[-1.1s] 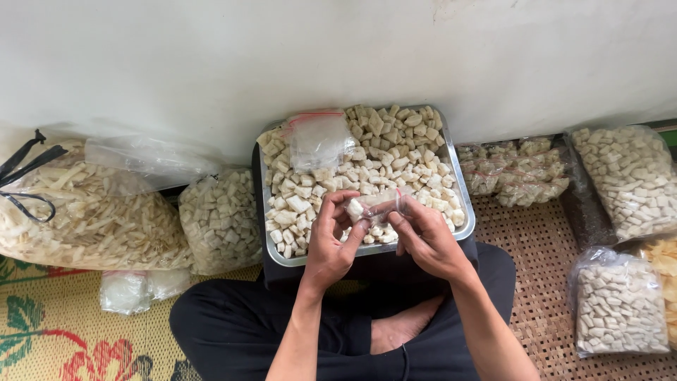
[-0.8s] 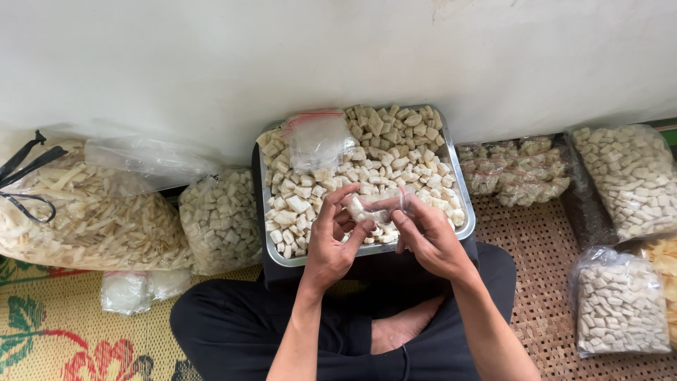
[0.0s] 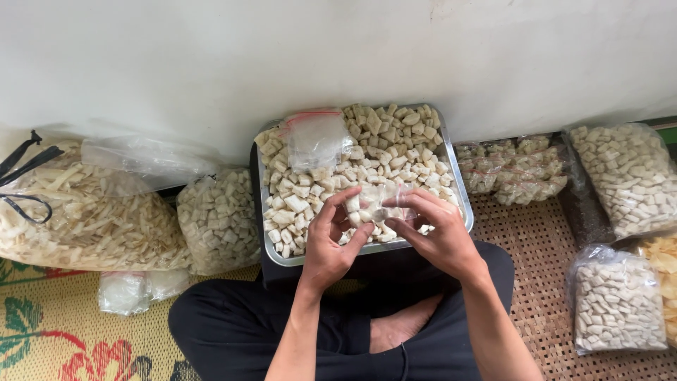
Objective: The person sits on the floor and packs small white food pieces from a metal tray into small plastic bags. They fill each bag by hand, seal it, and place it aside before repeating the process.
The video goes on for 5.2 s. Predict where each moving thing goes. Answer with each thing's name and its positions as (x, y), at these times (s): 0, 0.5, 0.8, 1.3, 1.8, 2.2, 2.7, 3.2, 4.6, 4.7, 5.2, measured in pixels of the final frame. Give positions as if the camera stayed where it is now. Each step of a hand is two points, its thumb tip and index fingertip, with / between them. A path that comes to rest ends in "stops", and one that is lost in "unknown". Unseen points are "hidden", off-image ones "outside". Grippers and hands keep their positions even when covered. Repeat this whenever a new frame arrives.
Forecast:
left hand: (373, 227)/(359, 190) (370, 218)/(358, 188) (368, 218)/(358, 190) (368, 221)/(361, 189) (376, 224)/(368, 190) (379, 231)/(369, 183) (376, 223)/(359, 183) (360, 216)/(369, 192) (386, 231)/(363, 189) (387, 233)/(364, 189) (377, 223)/(356, 188)
right hand: (388, 218)/(384, 203) (387, 212)/(390, 205) (378, 215)/(379, 200) (370, 218)/(371, 205) (376, 205)/(377, 206) (363, 219)/(365, 219) (380, 203)/(379, 202) (385, 211)/(381, 214) (385, 212)/(385, 223) (385, 214)/(383, 222) (443, 176)/(432, 175)

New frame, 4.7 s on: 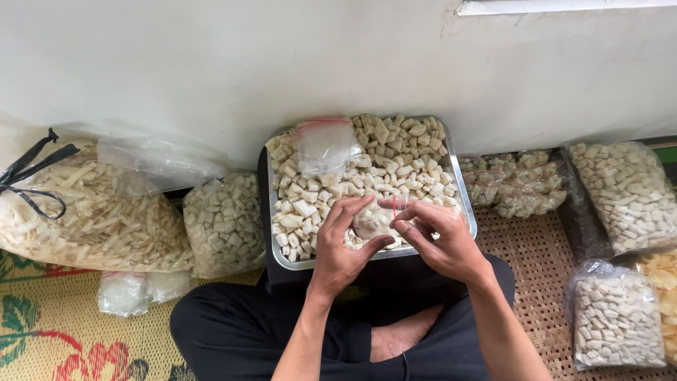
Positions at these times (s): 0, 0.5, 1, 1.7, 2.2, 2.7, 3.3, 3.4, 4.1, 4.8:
small white food piece: hidden hidden hidden (418, 179) (398, 206) hidden hidden hidden hidden hidden
left hand: (395, 239)/(373, 195) (385, 230)/(365, 195) (382, 227)/(360, 190) (385, 230)/(367, 197) (386, 228)/(371, 194) (384, 226)/(370, 193) (385, 227)/(371, 196) (385, 227)/(371, 200) (387, 228)/(369, 200) (383, 229)/(372, 208)
right hand: (394, 220)/(392, 229) (450, 186)/(440, 185) (405, 197)/(395, 167) (417, 189)/(419, 175) (407, 209)/(401, 198) (410, 201)/(413, 192) (391, 218)/(394, 209) (389, 223)/(390, 214) (389, 217)/(390, 213) (382, 224)/(380, 213)

